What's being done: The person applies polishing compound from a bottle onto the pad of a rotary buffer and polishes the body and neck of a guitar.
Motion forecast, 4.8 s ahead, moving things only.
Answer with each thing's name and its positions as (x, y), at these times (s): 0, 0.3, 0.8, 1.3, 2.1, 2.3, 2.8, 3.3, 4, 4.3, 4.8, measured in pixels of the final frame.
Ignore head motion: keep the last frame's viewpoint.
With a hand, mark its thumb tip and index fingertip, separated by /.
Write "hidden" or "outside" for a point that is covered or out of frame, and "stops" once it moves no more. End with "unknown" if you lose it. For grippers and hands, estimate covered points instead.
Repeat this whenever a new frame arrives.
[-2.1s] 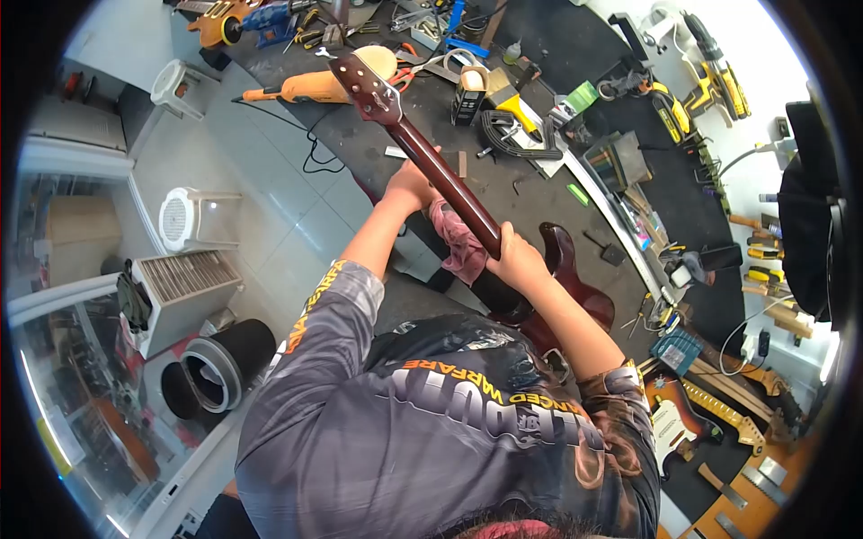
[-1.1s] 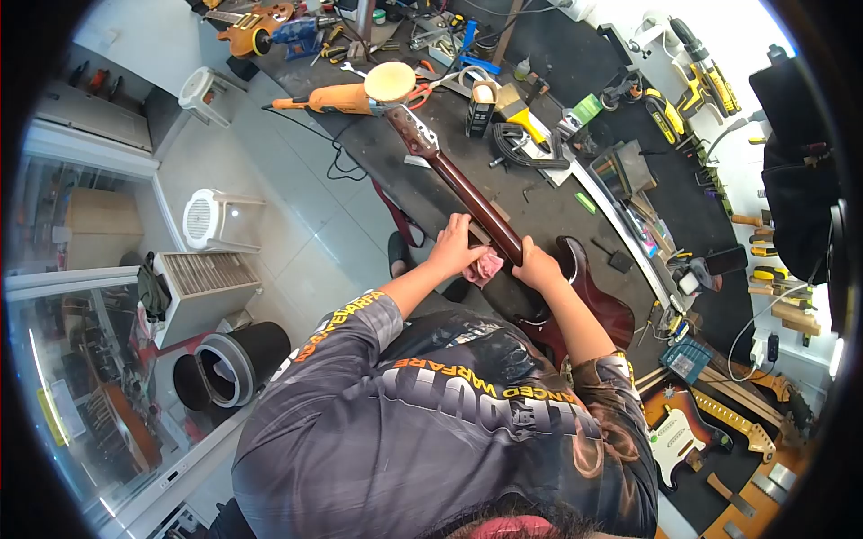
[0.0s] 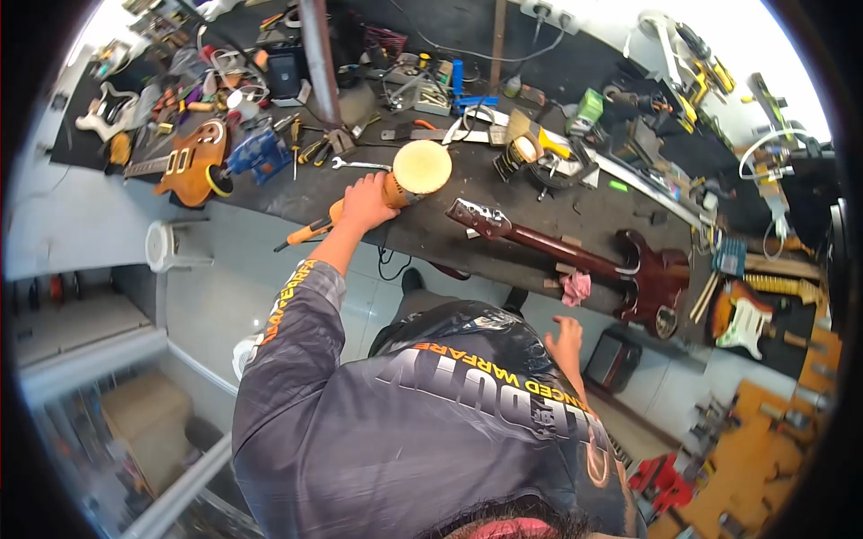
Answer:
orange rotary buffer: (376, 199) (367, 197) (363, 290) (328, 302) (328, 342) (327, 364) (325, 364) (415, 350) (452, 279) (464, 282) (464, 282)
left hand: (397, 213)/(383, 176) (384, 216)/(368, 187) (342, 285)/(380, 277) (283, 322)/(322, 257) (287, 372)/(311, 313) (286, 405)/(309, 338) (270, 391)/(321, 325) (381, 348)/(437, 328) (447, 258)/(463, 271) (462, 258)/(466, 274) (463, 257)/(465, 270)
right hand: (548, 336)/(557, 319) (501, 316)/(507, 294) (381, 284)/(400, 254) (429, 354)/(403, 347) (438, 392)/(421, 347) (433, 408)/(416, 362) (394, 435)/(402, 380) (530, 250)/(541, 221) (525, 248)/(537, 232) stops

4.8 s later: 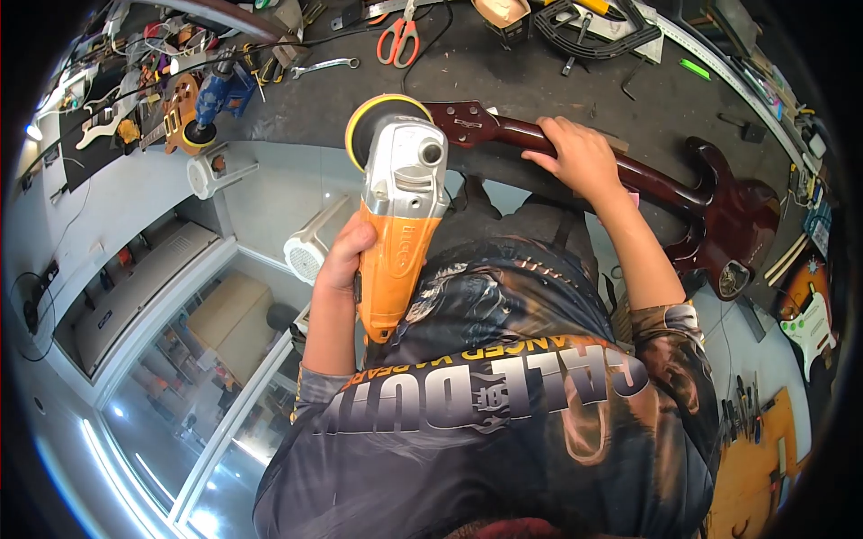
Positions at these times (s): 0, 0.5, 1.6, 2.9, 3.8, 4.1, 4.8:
orange rotary buffer: (401, 229) (382, 229) (359, 237) (389, 241) (395, 221) (439, 216) (454, 214)
left hand: (361, 223)/(411, 206) (333, 227)/(404, 211) (308, 243)/(389, 211) (339, 244)/(412, 217) (348, 209)/(422, 199) (400, 189)/(452, 194) (416, 198)/(467, 202)

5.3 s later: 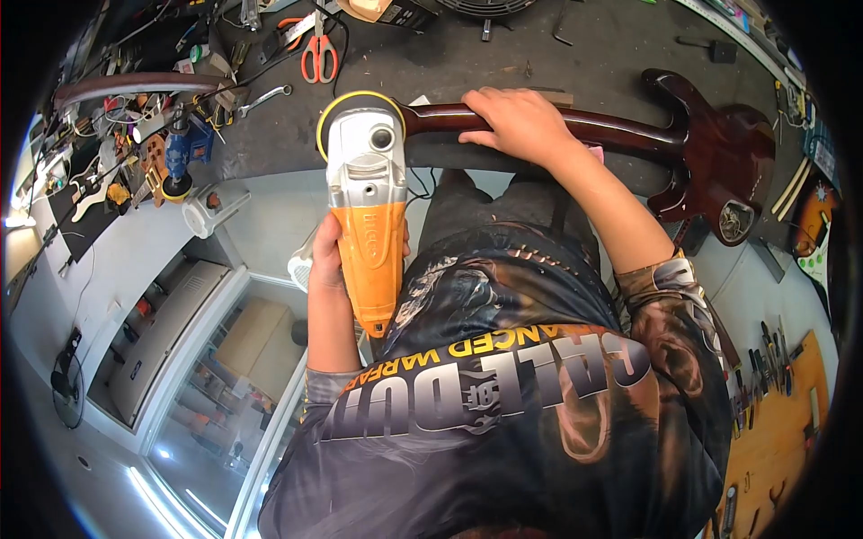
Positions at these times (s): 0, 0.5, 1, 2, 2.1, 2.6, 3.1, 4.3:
orange rotary buffer: (368, 218) (379, 220) (360, 224) (357, 223) (364, 220) (357, 235) (351, 236) (352, 219)
left hand: (318, 216)/(398, 198) (333, 222)/(401, 201) (315, 227)/(384, 202) (314, 222)/(382, 197) (320, 219)/(389, 198) (317, 242)/(378, 212) (311, 242)/(372, 211) (306, 213)/(375, 190)

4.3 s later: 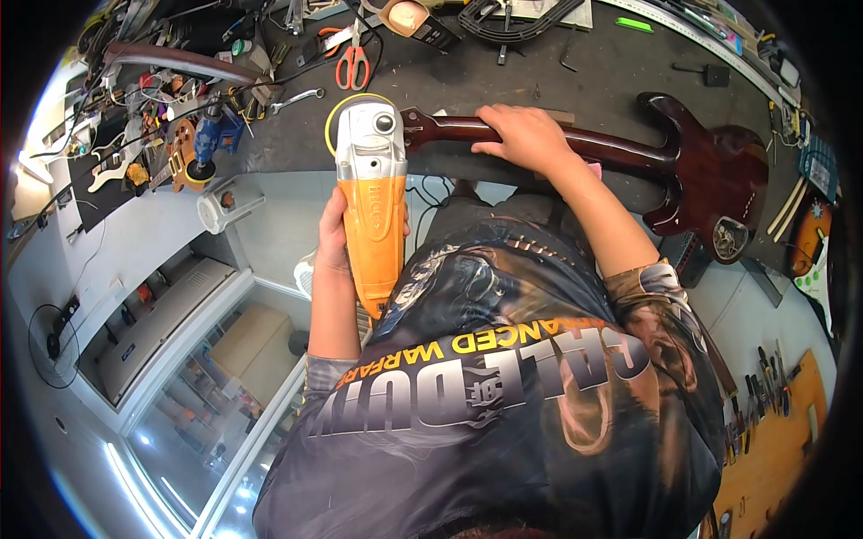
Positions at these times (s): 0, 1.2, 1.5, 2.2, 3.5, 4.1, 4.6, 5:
orange rotary buffer: (372, 202) (339, 265) (325, 290) (374, 340) (645, 292) (669, 252) (665, 257) (666, 259)
left hand: (333, 189)/(395, 181) (301, 265)/(350, 244) (294, 290)/(335, 272) (352, 342)/(386, 325) (594, 342)/(582, 303) (624, 304)/(606, 270) (613, 306)/(597, 263) (616, 300)/(600, 260)
right hand: (478, 148)/(489, 121) (488, 152)/(485, 112) (473, 204)/(470, 174) (387, 352)/(387, 327) (659, 316)/(657, 264) (694, 276)/(681, 237) (688, 289)/(683, 242) (688, 290)/(687, 246)

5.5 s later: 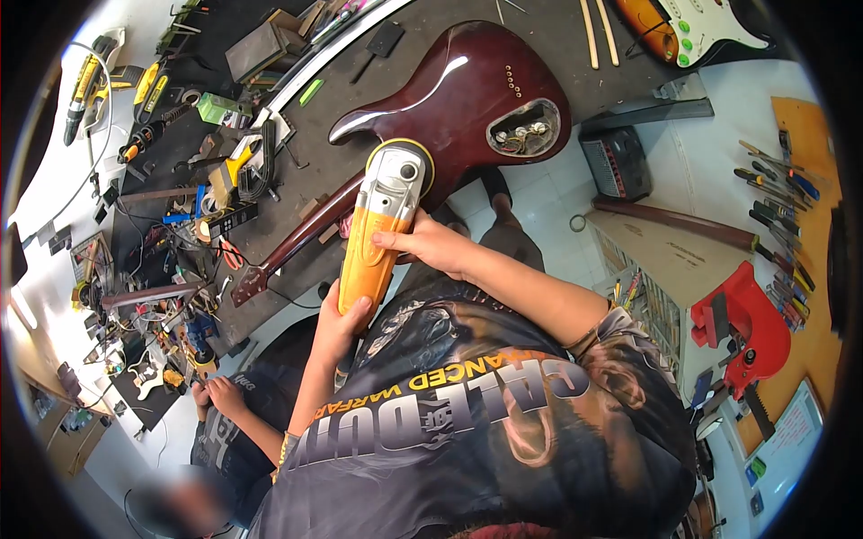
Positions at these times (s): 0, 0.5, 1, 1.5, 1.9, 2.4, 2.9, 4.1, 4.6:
orange rotary buffer: (379, 228) (426, 206) (406, 196) (407, 179) (401, 179) (382, 177) (357, 178) (332, 196) (341, 188)
left hand: (369, 298)/(363, 278) (407, 273)/(396, 255) (403, 267)/(395, 253) (418, 248)/(408, 240) (415, 241)/(408, 236) (408, 233)/(406, 233) (386, 230)/(391, 234) (366, 237)/(376, 239) (379, 229)/(386, 234)
right hand: (376, 235)/(373, 209) (426, 206)/(422, 190) (405, 194)/(396, 180) (401, 170)/(399, 164) (396, 172)/(398, 166) (373, 166)/(371, 163) (334, 169)/(329, 168) (312, 191)/(308, 187) (319, 180)/(314, 184)

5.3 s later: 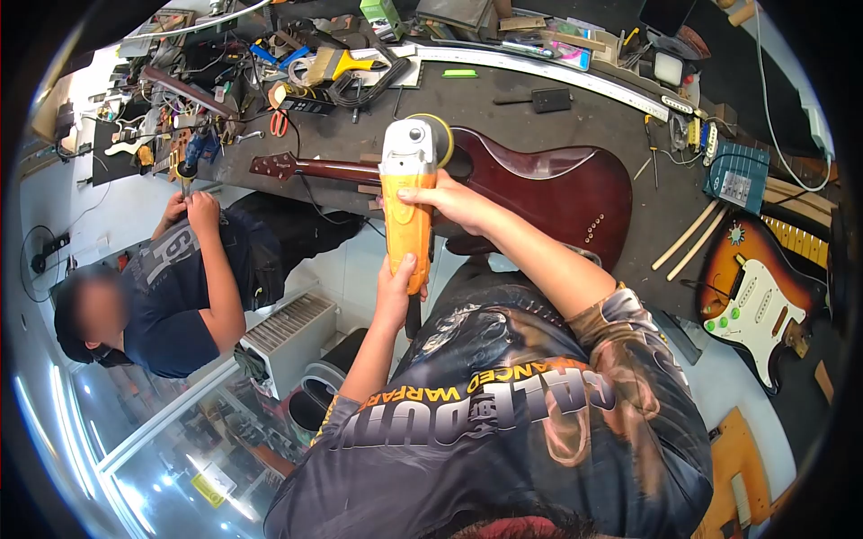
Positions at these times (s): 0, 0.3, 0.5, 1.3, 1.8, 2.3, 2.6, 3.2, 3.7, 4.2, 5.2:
orange rotary buffer: (407, 202) (392, 208) (405, 205) (420, 197) (433, 193) (433, 190) (419, 192) (422, 200) (420, 201) (400, 207) (423, 199)
right hand: (397, 195)/(389, 185) (380, 201)/(378, 190) (395, 200)/(385, 186) (415, 186)/(402, 181) (430, 175)/(417, 171) (428, 174)/(413, 174) (415, 177)/(405, 176) (416, 191)/(406, 183) (415, 194)/(404, 184) (390, 197)/(388, 185) (421, 186)/(409, 181)

